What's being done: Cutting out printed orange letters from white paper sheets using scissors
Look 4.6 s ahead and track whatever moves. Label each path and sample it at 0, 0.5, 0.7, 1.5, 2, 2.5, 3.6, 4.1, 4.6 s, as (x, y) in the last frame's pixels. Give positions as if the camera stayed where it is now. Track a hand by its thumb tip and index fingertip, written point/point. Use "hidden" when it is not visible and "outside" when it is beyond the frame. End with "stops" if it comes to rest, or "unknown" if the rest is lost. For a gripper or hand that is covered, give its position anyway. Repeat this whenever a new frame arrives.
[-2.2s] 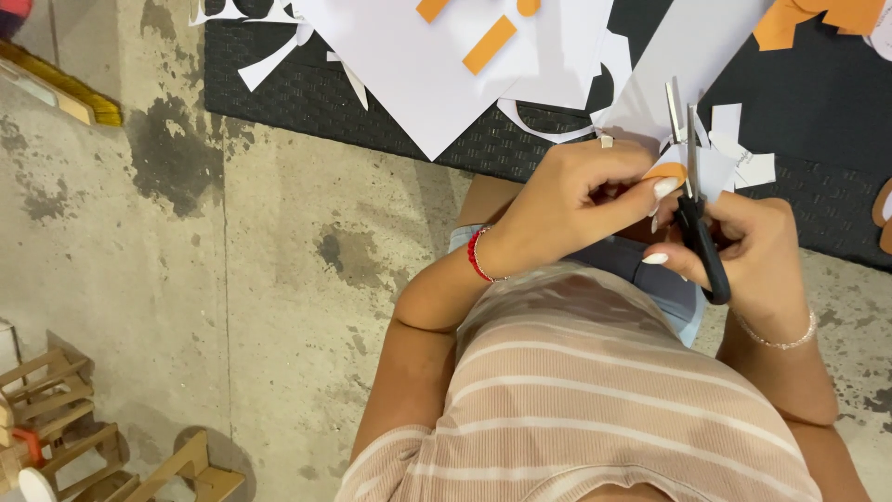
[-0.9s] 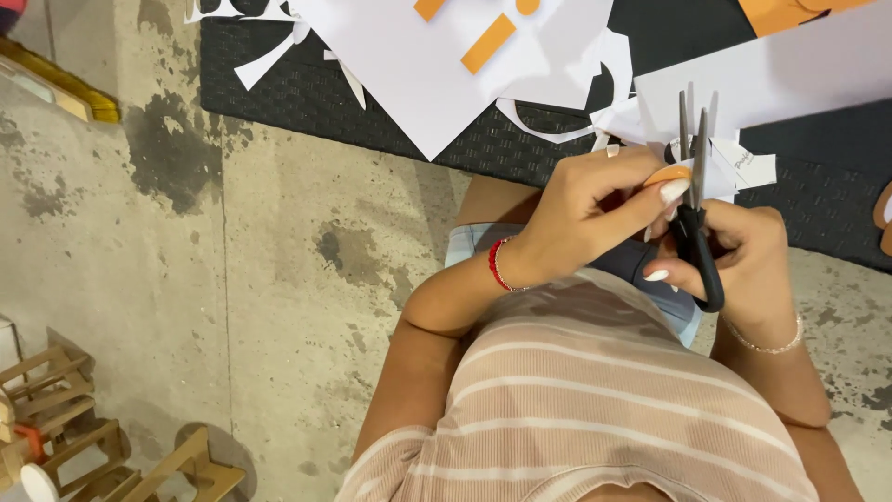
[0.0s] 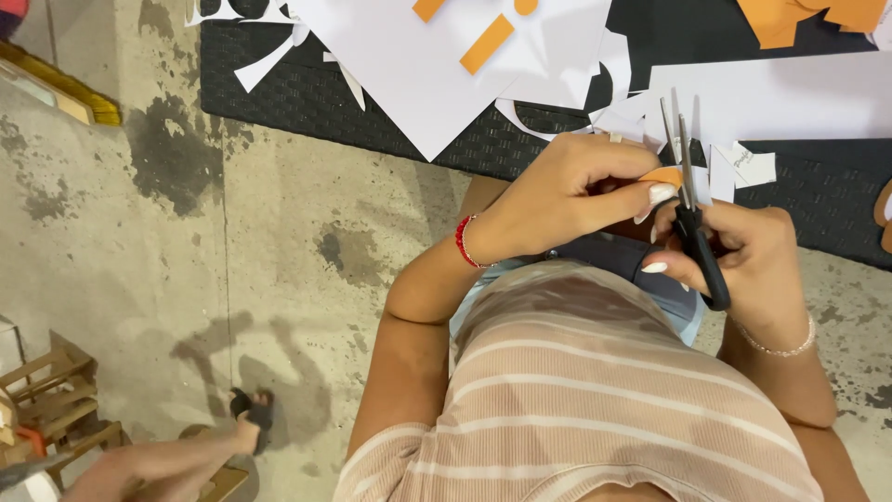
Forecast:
black-handled scissors: (690, 209) (695, 215) (695, 217) (693, 216) (699, 218) (695, 215) (718, 198) (765, 224) (719, 221)
small orange paper dot: (663, 180) (673, 181) (674, 189) (671, 193) (681, 189) (676, 190) outside hidden hidden
long white paper strip: (774, 98) (794, 110) (777, 102) (703, 123) stops
white sheet printed with orange letters "pri": (438, 42) (438, 42) (438, 42) (438, 42) (438, 42) (438, 42) (438, 42) (438, 42) (429, 11)
left hand: (651, 191)/(606, 210) (676, 182)/(661, 221) (679, 192)/(660, 227) (680, 196)/(661, 234) (683, 188)/(682, 208) (680, 189)/(684, 210) outside/(712, 5) (450, 38)/outside outside
right hand: (645, 261)/(662, 247) (645, 269)/(662, 251) (650, 279)/(663, 248) (653, 270)/(671, 250) (655, 277)/(670, 250) (654, 264)/(674, 250) (698, 242)/(664, 226) (725, 256)/(698, 239) (680, 253)/(661, 236)

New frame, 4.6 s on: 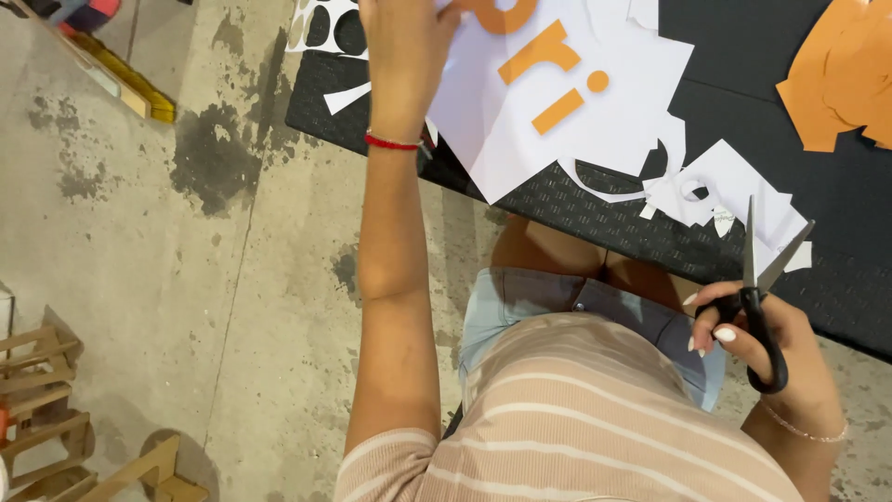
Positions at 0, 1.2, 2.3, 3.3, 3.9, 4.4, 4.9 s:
black-handled scissors: (751, 296) (685, 314) (705, 277) (695, 298) (685, 289) stops
white sheet printed with orange letters "pri": (544, 77) (635, 108) (670, 150) (713, 155) (733, 174) stops
left hand: (451, 1)/(426, 7) (605, 194)/(612, 241) (635, 234)/(632, 272) (627, 232)/(613, 263) (631, 252)/(618, 271) (637, 256)/(616, 279) (637, 253)/(621, 270)
right hand: (712, 320)/(692, 302) (658, 345)/(660, 317) (657, 302)/(675, 297) (678, 345)/(662, 322) (675, 349)/(665, 325) (681, 354)/(665, 326) (672, 342)/(681, 331)

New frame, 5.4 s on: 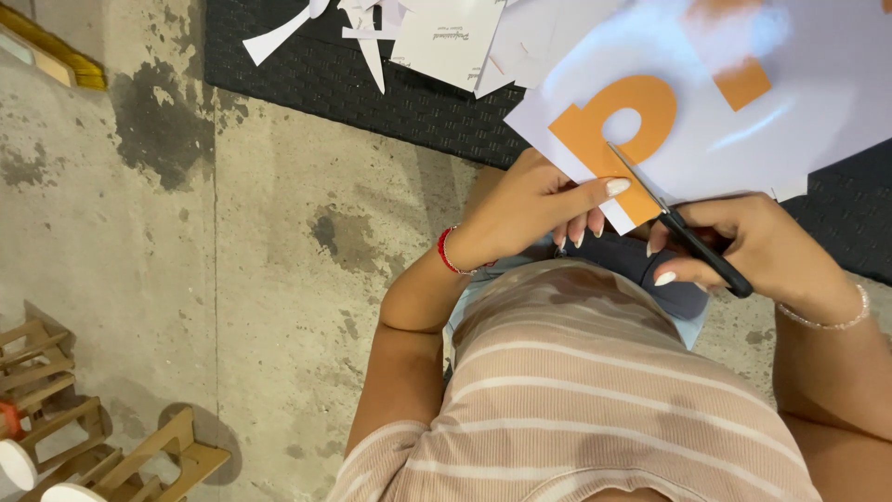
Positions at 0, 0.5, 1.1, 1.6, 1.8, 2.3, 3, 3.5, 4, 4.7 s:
black-handled scissors: (672, 216) (670, 213) (672, 231) (665, 229) (668, 234) (656, 218) (689, 254) (673, 229) (675, 215) (674, 208)
white sheet printed with orange letters "pri": (732, 77) (727, 75) (695, 91) (713, 98) (717, 87) (774, 111) (682, 65) (691, 85) (666, 75) (664, 70)
left hand: (623, 188)/(598, 225) (628, 190)/(600, 236) (616, 193)/(620, 199) (621, 208)/(626, 207) (612, 198)/(621, 206) (561, 161)/(567, 118) (542, 152)/(528, 129) (579, 206)/(571, 192) (583, 210)/(589, 219) (583, 207)/(579, 209)
right hand: (654, 277)/(659, 259) (640, 267)/(656, 249) (654, 286)/(648, 268) (645, 281)/(644, 260) (645, 289)/(632, 263) (666, 245)/(664, 205) (687, 301)/(628, 279) (634, 272)/(634, 267) (624, 245)/(621, 243) (624, 247)/(636, 232)

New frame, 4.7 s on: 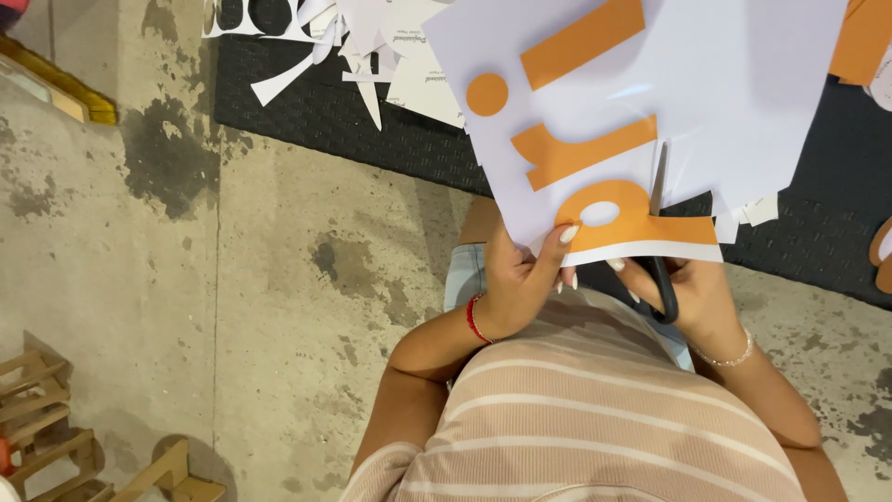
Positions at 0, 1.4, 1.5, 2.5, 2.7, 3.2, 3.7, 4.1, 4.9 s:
black-handled scissors: (655, 230) (672, 236) (672, 242) (680, 240) (683, 238) (693, 239) (684, 239) (682, 240) (692, 229)
white sheet printed with orange letters "pri": (634, 105) (694, 105) (697, 112) (736, 100) (748, 100) (749, 93) (746, 101) (758, 110) (786, 112)
left hand: (567, 230)/(564, 232) (578, 235)/(573, 211) (580, 239)/(574, 222) (584, 227)/(571, 224) (588, 223)/(577, 213) (601, 227)/(582, 213) (597, 234)/(579, 223) (592, 229)/(574, 213) (600, 233)/(599, 199)
right hand: (611, 268)/(621, 253) (639, 280)/(659, 299) (635, 274)/(677, 299) (650, 282)/(682, 301) (655, 284)/(693, 303) (659, 295)/(674, 284) (661, 282)/(690, 290) (665, 277)/(690, 282) (647, 260)/(696, 273)

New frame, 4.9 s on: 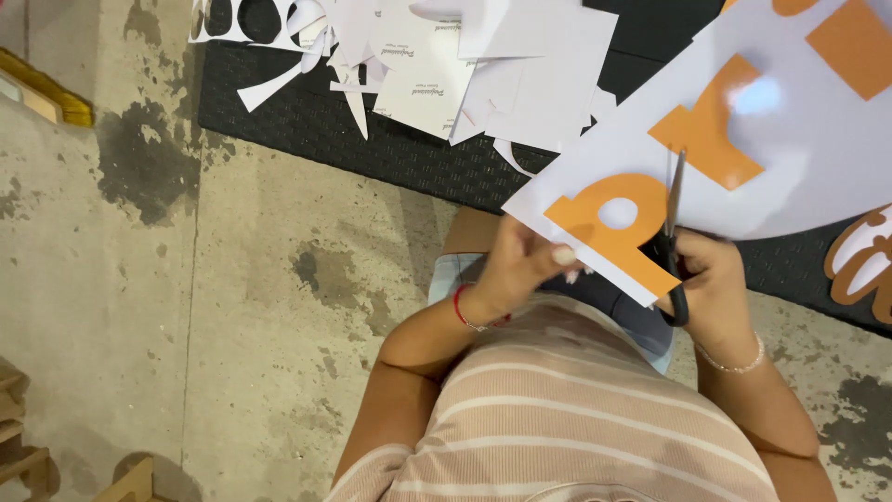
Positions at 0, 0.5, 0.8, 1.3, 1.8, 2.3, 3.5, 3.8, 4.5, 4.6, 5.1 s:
black-handled scissors: (668, 240) (655, 243) (651, 243) (663, 234) (662, 239) (668, 249) (699, 248) (694, 234) stops
white sheet printed with orange letters "pri": (753, 132) (736, 150) (742, 154) (752, 150) (762, 159) (761, 189) (762, 183) (753, 172) (729, 189) stops
left hand: (582, 242)/(581, 209) (606, 229)/(608, 230) (605, 224)/(615, 203) (616, 218)/(622, 196) (614, 219)/(625, 183) (609, 225)/(568, 239) (642, 227)/(592, 239) (636, 216)/(600, 235) (625, 211)/(559, 207) (627, 208)/(560, 202) (630, 209)/(562, 223)
right hand: (625, 269)/(671, 283) (615, 266)/(655, 278) (614, 265)/(639, 268) (622, 259)/(660, 274) (623, 263)/(653, 270) (624, 276)/(637, 271) (646, 279)/(673, 282) (646, 260)/(698, 275) (651, 264)/(667, 255) (650, 266)/(669, 255) (649, 271)/(670, 258)

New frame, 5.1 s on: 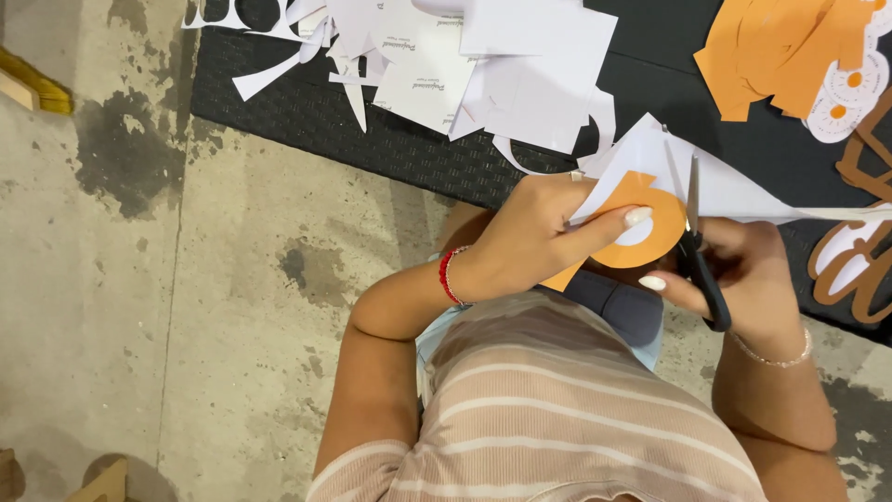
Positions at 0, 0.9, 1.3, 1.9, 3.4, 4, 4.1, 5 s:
black-handled scissors: (691, 240) (694, 233) (695, 238) (706, 226) (699, 220) (683, 210) (669, 205) (653, 200)
white sheet printed with orange letters "pri": (725, 195) (714, 201) (711, 203) (720, 189) (706, 189) (706, 176) (700, 183) (695, 175)
left hand: (633, 215)/(565, 228) (627, 211)/(558, 211) (634, 214)/(554, 209) (641, 216)/(565, 212) (635, 212)/(562, 200) (603, 191)/(566, 221) (610, 212)/(558, 236) (613, 218)/(577, 247)
right hand: (645, 277)/(665, 265) (723, 230)/(687, 225) (662, 285)/(676, 260) (672, 277)/(680, 201) (677, 284)/(680, 215) (646, 284)/(646, 271) (648, 274)/(646, 244) (617, 264)/(652, 274)

